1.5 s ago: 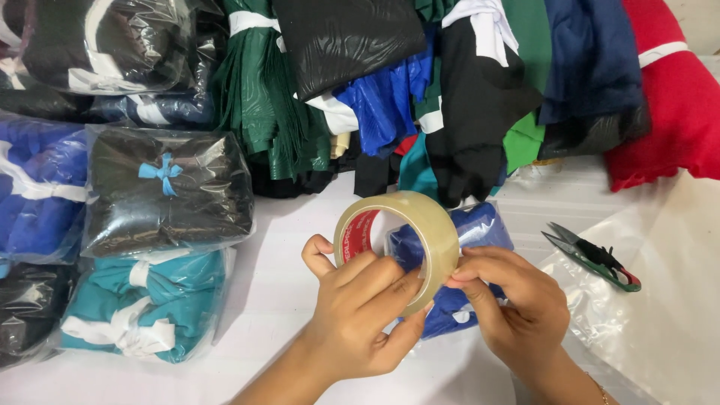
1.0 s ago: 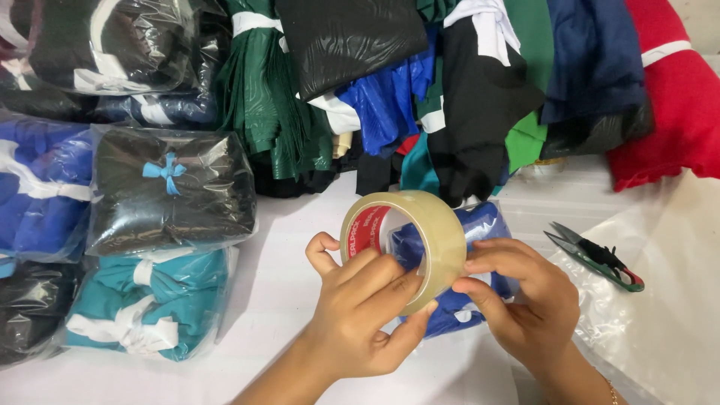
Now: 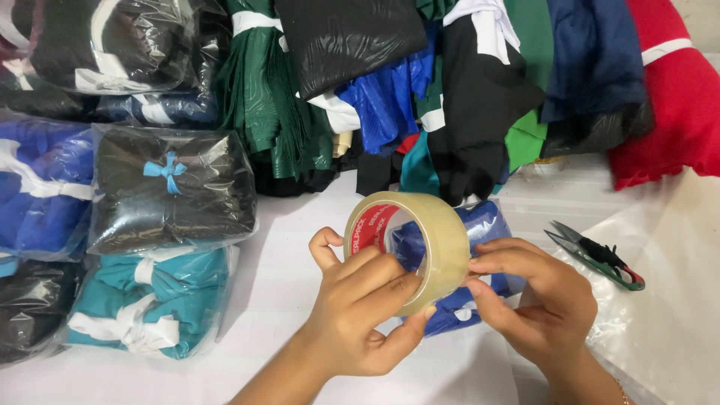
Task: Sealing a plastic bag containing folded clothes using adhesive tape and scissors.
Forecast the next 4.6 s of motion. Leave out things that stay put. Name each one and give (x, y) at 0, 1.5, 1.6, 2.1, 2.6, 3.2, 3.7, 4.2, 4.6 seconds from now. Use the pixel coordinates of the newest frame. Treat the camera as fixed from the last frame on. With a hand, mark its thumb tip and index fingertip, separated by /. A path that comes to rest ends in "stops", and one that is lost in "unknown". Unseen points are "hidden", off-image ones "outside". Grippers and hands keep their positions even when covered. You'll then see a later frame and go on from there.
roll of clear adhesive tape: (406, 252) (403, 247) (405, 242) (395, 237) (405, 237) (402, 242) (401, 245) (386, 242) (393, 251)
left hand: (426, 303)/(419, 294) (428, 289)/(424, 273) (432, 287)/(420, 271) (427, 292)/(405, 228) (423, 284)/(414, 215) (423, 279)/(406, 220) (421, 276)/(407, 221) (415, 267)/(396, 217) (429, 290)/(402, 238)
right hand: (470, 281)/(478, 265) (468, 259)/(467, 259) (470, 260)/(471, 252) (452, 282)/(462, 264) (463, 264)/(529, 246) (462, 282)/(542, 281) (462, 299)/(532, 301) (463, 300)/(534, 305) (476, 258)/(537, 239)

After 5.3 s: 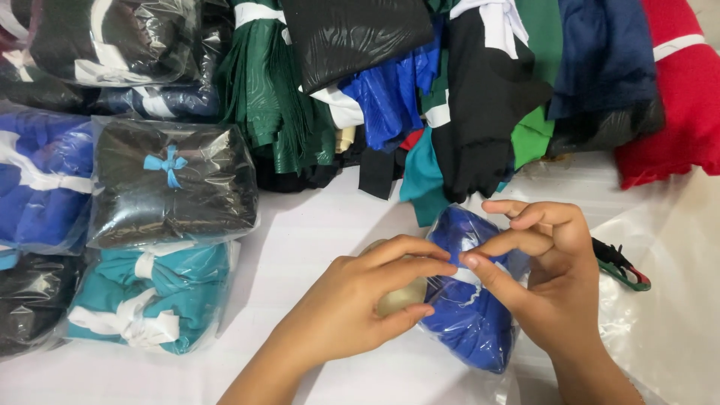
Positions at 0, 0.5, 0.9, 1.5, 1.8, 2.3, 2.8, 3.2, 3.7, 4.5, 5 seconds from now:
green and black thread snips: (606, 258) (606, 258) (606, 258) (594, 233) (555, 241) (474, 273) (471, 276) (472, 276) (471, 278) (477, 280) (479, 282)
left hand: (430, 310)/(453, 273) (430, 305)/(455, 274) (428, 303)/(452, 265) (409, 294)/(431, 231) (411, 293)/(439, 241) (414, 289)/(441, 242) (424, 289)/(454, 250) (421, 287)/(452, 246) (423, 290)/(452, 247) (425, 293)/(458, 252) (427, 294)/(458, 255)
right hand: (468, 261)/(518, 231) (469, 260)/(523, 226) (523, 222)/(526, 210) (580, 245)/(593, 226) (550, 258)/(531, 209) (473, 295)/(454, 249) (454, 293)/(451, 260) (451, 289)/(455, 264) (450, 288)/(453, 261) (450, 292)/(455, 268) (452, 294)/(458, 270)

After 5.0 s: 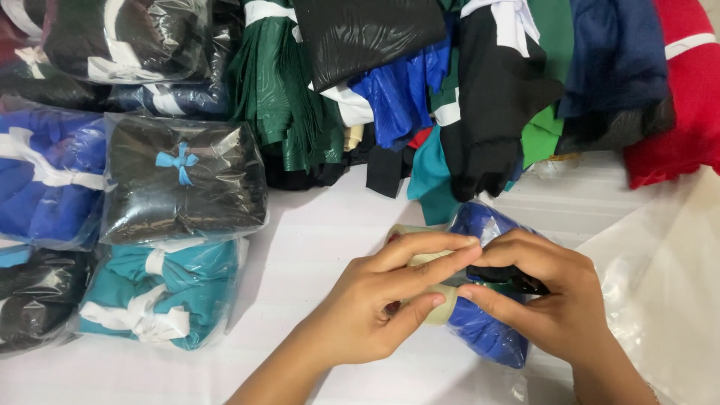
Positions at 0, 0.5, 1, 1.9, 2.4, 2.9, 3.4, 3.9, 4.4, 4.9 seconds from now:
roll of clear adhesive tape: (420, 276) (423, 275) (424, 277) (428, 280) (431, 284) (432, 286) (436, 282) (428, 276) (409, 246) (340, 218)
green and black thread snips: (494, 278) (495, 279) (493, 281) (492, 286) (490, 282) (585, 238) (623, 259) stops
strip of clear tape: hidden hidden hidden hidden hidden hidden (471, 249) (482, 250) (487, 257) (633, 145)
left hand: (440, 291)/(471, 251) (439, 292)/(472, 252) (441, 293)/(474, 256) (445, 299)/(477, 259) (445, 302)/(478, 257) (440, 303)/(416, 206) (448, 306)/(447, 233) (448, 306)/(459, 249) (428, 283)/(460, 251) (353, 239)/(410, 182)
right hand: (463, 291)/(469, 267) (462, 290)/(473, 270) (460, 291)/(468, 274) (457, 292)/(468, 282) (463, 282)/(472, 275) (573, 239)/(587, 226) (482, 258)/(475, 236) (479, 269)/(476, 270) (499, 295)/(504, 308) (580, 239)/(619, 188)

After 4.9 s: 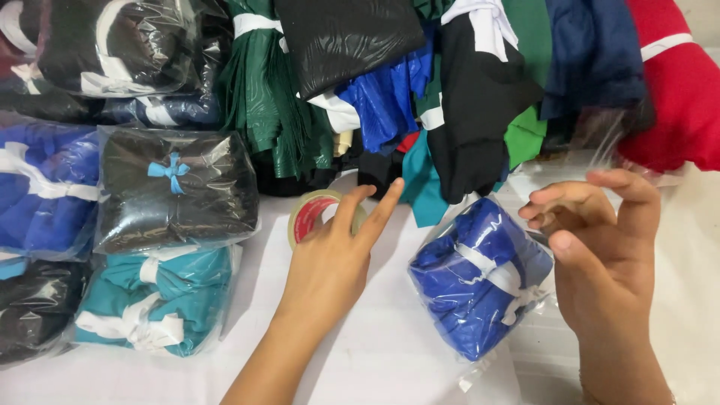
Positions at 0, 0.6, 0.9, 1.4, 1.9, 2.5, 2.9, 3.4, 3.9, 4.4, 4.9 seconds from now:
plastic bag of folded blue clothes: (480, 278) (479, 281) (471, 280) (480, 289) (461, 278) (460, 282) (429, 255) (431, 241) (444, 253) (451, 261) (445, 267)
strip of clear tape: (605, 144) (561, 157) (542, 163) (589, 155) (565, 162) (550, 165) (558, 218) (507, 301) (503, 299) (494, 298) (482, 301)
left hand: (343, 243)/(396, 186) (422, 312)/(411, 250) (440, 292)/(420, 240) (437, 363)/(457, 318) (473, 364)/(467, 336) (462, 342)/(448, 307) (436, 308)/(411, 288) (437, 290)/(436, 287) (458, 320)/(452, 299) (456, 332)/(457, 308) (454, 326)/(448, 311)
right hand: (559, 237)/(595, 186) (479, 284)/(533, 175) (457, 274)/(507, 174) (529, 241)/(575, 170) (505, 238)/(557, 174) (498, 249)/(538, 191) (548, 272)/(548, 246) (542, 321)/(522, 320) (507, 314)/(514, 319) (482, 322)/(504, 317) (466, 323)/(497, 320)

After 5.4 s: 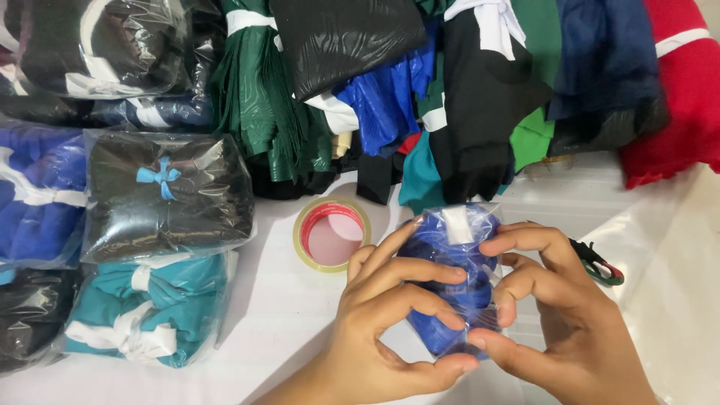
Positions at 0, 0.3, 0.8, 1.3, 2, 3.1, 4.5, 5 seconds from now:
plastic bag of folded blue clothes: (450, 282) (451, 282) (456, 288) (456, 287) (460, 287) (457, 289) (460, 290) (463, 297)
strip of clear tape: (486, 315) (481, 318) (477, 337) (481, 330) (487, 321) (482, 316) (490, 300) (496, 292)
left hand: (476, 360)/(453, 322) (465, 343)/(433, 318) (466, 343)/(433, 321) (466, 345)/(435, 319) (462, 344)/(470, 298) (478, 358)/(446, 292) (483, 373)/(472, 300) (485, 383)/(476, 310)
right hand: (470, 334)/(505, 332) (487, 334)/(500, 331) (494, 349)/(502, 355) (493, 324)/(508, 332) (497, 312)/(513, 319) (494, 307)/(510, 308) (492, 303)/(513, 306) (519, 300)/(516, 287)

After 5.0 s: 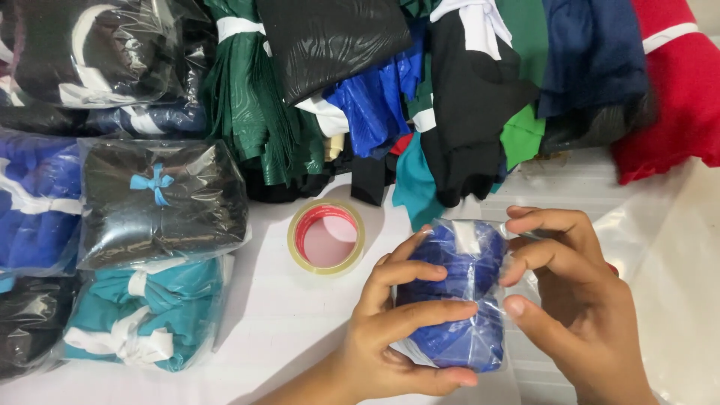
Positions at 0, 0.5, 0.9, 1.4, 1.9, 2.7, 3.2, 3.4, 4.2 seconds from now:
plastic bag of folded blue clothes: (452, 296) (456, 299) (453, 296) (452, 297) (451, 296) (451, 299) (443, 286) (421, 284) (446, 257)
left hand: (473, 381)/(463, 309) (475, 393)/(467, 318) (472, 381)/(461, 312) (473, 380)/(462, 311) (467, 377)/(456, 311) (436, 369)/(443, 310) (413, 338)/(429, 269) (378, 303)/(403, 265) (332, 266)/(364, 189)
right hand: (508, 298)/(506, 285) (511, 273)/(516, 278) (503, 273)/(510, 269) (499, 273)/(509, 269) (490, 279)/(549, 247) (570, 284)/(494, 213) (456, 296)/(480, 215) (539, 232)/(485, 198) (477, 287)/(512, 168)

